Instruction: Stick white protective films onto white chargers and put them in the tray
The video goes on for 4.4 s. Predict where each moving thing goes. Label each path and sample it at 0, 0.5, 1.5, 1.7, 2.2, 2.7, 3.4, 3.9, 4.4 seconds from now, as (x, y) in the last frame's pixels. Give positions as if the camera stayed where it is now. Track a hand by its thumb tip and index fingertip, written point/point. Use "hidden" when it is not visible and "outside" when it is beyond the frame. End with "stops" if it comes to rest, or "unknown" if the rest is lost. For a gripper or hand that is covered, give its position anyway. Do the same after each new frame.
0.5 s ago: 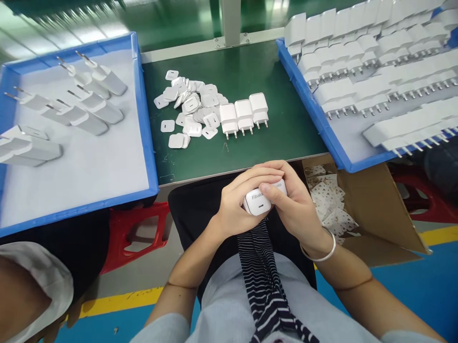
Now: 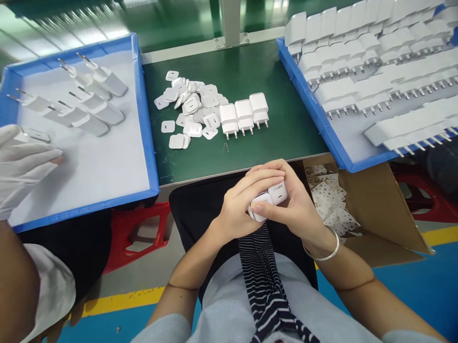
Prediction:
pair of white chargers: (267, 201) (271, 201) hidden hidden (93, 189) stops
pair of white chargers: hidden hidden hidden hidden (369, 123) (377, 135) (282, 173) (251, 170) (202, 194)
right hand: (246, 212)/(261, 178) (261, 199)/(265, 176) (259, 186)/(251, 184) (326, 178)/(319, 168) (347, 130)/(394, 120) (363, 155)/(384, 122) (294, 193)/(287, 167) (256, 200)/(274, 171) (236, 154)/(223, 155)

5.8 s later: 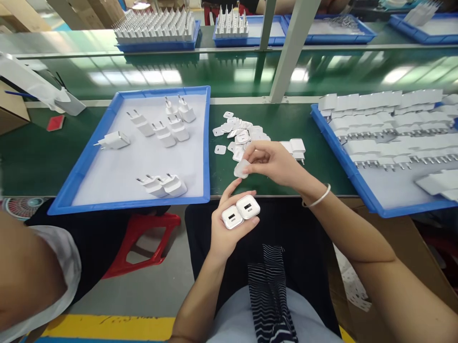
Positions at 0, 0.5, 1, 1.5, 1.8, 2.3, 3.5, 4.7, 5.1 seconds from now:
pair of white chargers: (240, 212) (278, 213) (278, 204) (270, 199) (271, 201) (276, 204) (276, 206) (280, 208) (280, 209)
small stack of white films: (242, 169) (281, 183) (287, 178) (276, 177) (266, 177) (271, 180) (273, 182) (281, 185) (283, 186)
white protective film: hidden hidden hidden (303, 163) (305, 188) (305, 189) (287, 199) (289, 202) (289, 205)
left hand: (262, 219)/(254, 195) (301, 229)/(296, 196) (299, 215)/(287, 188) (291, 207)/(281, 183) (281, 199)/(279, 180) (280, 201)/(284, 183) (286, 207)/(285, 186) (288, 209)/(292, 189) (297, 218)/(296, 194)
right hand: (240, 173)/(245, 167) (283, 184)/(285, 186) (295, 179)/(291, 177) (306, 167)/(301, 169) (313, 188)/(309, 183) (311, 189)/(311, 192) (292, 201)/(287, 190) (291, 205)/(297, 192) (294, 193)/(299, 183)

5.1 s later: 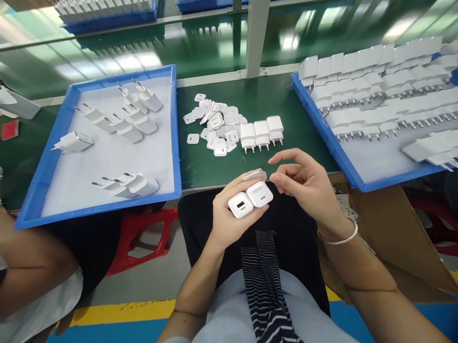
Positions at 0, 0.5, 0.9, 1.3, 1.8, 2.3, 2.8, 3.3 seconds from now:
pair of white chargers: (250, 199) (247, 198) (248, 197) (253, 200) (256, 190) (260, 190) stops
small stack of white films: (253, 174) (252, 173) (249, 172) (251, 176) (253, 164) (258, 163) (258, 164) (261, 166)
white protective film: (260, 194) (255, 192) (257, 191) (261, 194) (263, 179) (268, 176) (267, 176) (268, 182)
white protective film: hidden hidden (262, 176) (263, 180) (274, 190) (258, 197) stops
left hand: (270, 207)/(266, 183) (266, 206)/(258, 181) (267, 203)/(260, 177) (265, 201)/(264, 179) (267, 190)/(266, 169) (277, 193)/(269, 168) (272, 191)/(269, 169) (273, 192)/(272, 171)
right hand: (263, 181)/(268, 170) (261, 175)/(264, 174) (266, 181)/(265, 182) (263, 187)/(264, 174) (281, 191)/(280, 183) (266, 198)/(261, 187) (263, 198)/(265, 186) (261, 202)/(280, 187)

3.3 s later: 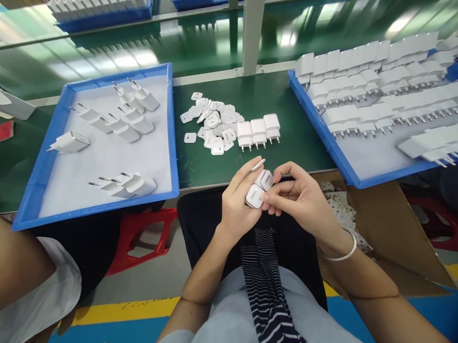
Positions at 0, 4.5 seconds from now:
pair of white chargers: (259, 189) (68, 200)
left hand: (270, 191)/(269, 170) (273, 155)/(265, 132)
right hand: (257, 200)/(276, 185) (355, 123)/(354, 110)

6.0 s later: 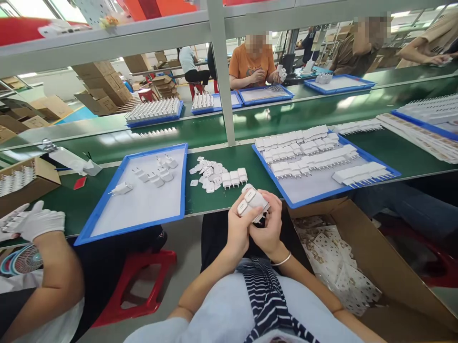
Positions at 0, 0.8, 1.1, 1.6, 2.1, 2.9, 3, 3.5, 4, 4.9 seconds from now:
pair of white chargers: (251, 203) (249, 205) (261, 209) (245, 198) (238, 191) (241, 190) (241, 190) stops
small stack of white films: hidden (260, 191) (271, 197) (254, 186) (241, 180) (243, 175) stops
white protective film: hidden hidden hidden hidden (267, 175) (262, 180) (261, 181) (249, 182) stops
left hand: (262, 206)/(253, 190) (265, 220)/(265, 200) (276, 226)/(278, 208) (257, 211)/(260, 194) (250, 199)/(250, 185) (246, 192)/(248, 176) (246, 192)/(247, 177) (250, 192)/(248, 176) (248, 191)/(248, 178) (251, 191)/(250, 179)
right hand: (248, 215)/(262, 197) (272, 194)/(266, 192) (272, 192)/(267, 197) (259, 187)/(252, 186) (267, 175)/(264, 172) (264, 179)/(265, 174) (260, 181)/(262, 174) (249, 182)/(252, 180) (248, 183)/(252, 183) (249, 182)/(258, 185)

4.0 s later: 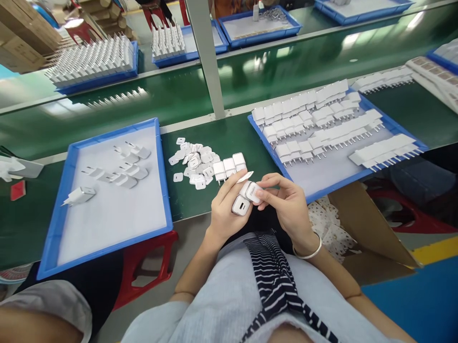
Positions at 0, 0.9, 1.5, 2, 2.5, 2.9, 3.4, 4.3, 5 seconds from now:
pair of white chargers: (245, 199) (249, 200) (247, 201) (246, 203) (251, 211) (257, 204) (249, 225) (250, 212) (246, 205)
small stack of white films: (245, 176) (249, 178) (249, 178) (252, 181) (256, 187) (257, 190) (259, 194) (256, 193) (246, 185)
white protective film: (255, 192) (258, 194) (254, 195) (254, 198) (260, 204) (259, 214) (258, 225) (260, 212) (255, 202)
left hand: (252, 197)/(253, 182) (256, 198)/(256, 184) (261, 201)/(259, 185) (263, 207)/(261, 189) (263, 212)/(266, 194) (256, 213)/(267, 200) (257, 235)/(268, 216) (263, 229)/(266, 204) (262, 216)/(260, 192)
right hand: (255, 192)/(259, 189) (257, 194)/(267, 192) (252, 197)/(265, 194) (271, 186)/(259, 191) (260, 211)/(264, 197) (260, 193)/(268, 199) (263, 193)/(265, 200) (265, 188)/(256, 195) (259, 185)/(261, 186)

